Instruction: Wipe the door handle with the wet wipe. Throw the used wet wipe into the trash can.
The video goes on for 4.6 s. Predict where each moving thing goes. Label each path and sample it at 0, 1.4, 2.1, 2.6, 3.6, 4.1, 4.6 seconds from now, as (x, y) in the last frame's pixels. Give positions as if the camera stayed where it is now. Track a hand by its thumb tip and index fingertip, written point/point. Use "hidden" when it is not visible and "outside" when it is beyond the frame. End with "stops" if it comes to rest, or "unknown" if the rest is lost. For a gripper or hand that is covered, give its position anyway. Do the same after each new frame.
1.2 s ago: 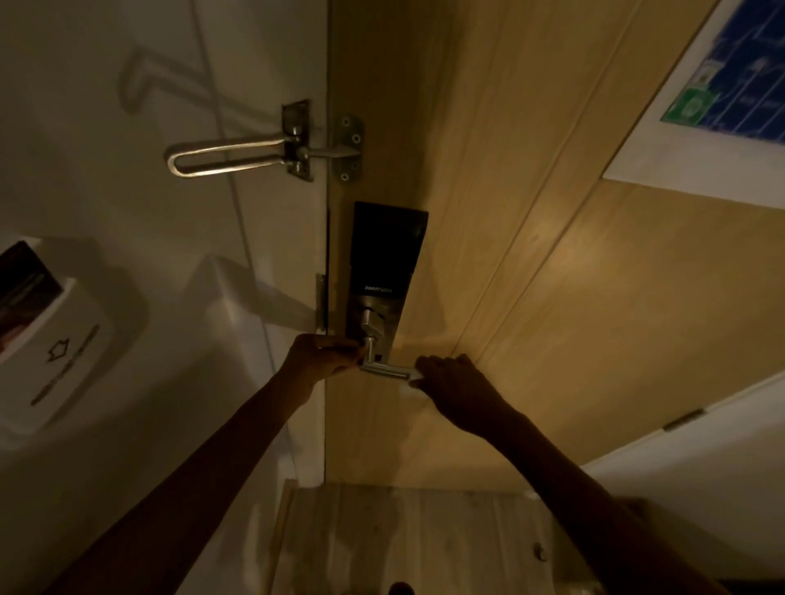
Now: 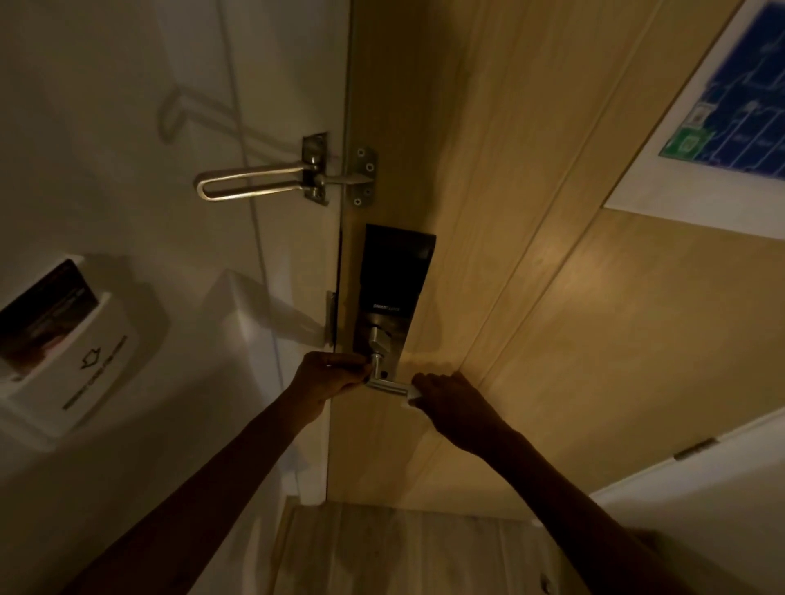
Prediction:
white wet wipe: (413, 393) (395, 389) (386, 387) (383, 387) (477, 426) (560, 501) outside
left hand: (366, 371)/(364, 361) (367, 372)/(365, 361) (370, 373)/(363, 361) (369, 373)/(361, 361) (379, 425)/(371, 429) (459, 475)/(442, 453) outside
right hand: (411, 397)/(413, 387) (395, 391)/(405, 382) (385, 382)/(398, 377) (387, 380)/(397, 382) (458, 423)/(475, 430) (547, 505)/(559, 505) outside

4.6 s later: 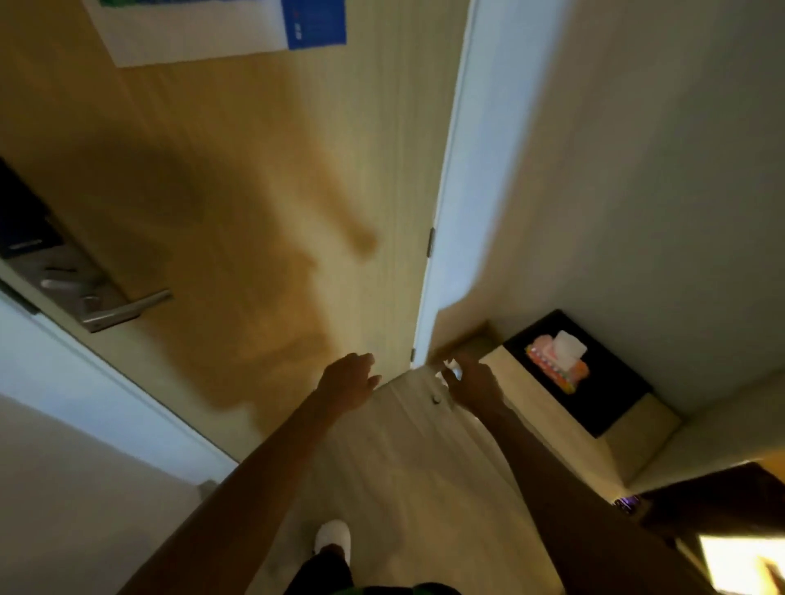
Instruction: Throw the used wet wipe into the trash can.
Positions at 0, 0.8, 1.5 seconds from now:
white wet wipe: (451, 369) (493, 385) (483, 414)
left hand: (382, 374)/(370, 362) (461, 366)/(453, 358) (451, 407)/(446, 397)
right hand: (442, 367)/(450, 364) (493, 383)/(497, 385) (487, 412)/(483, 414)

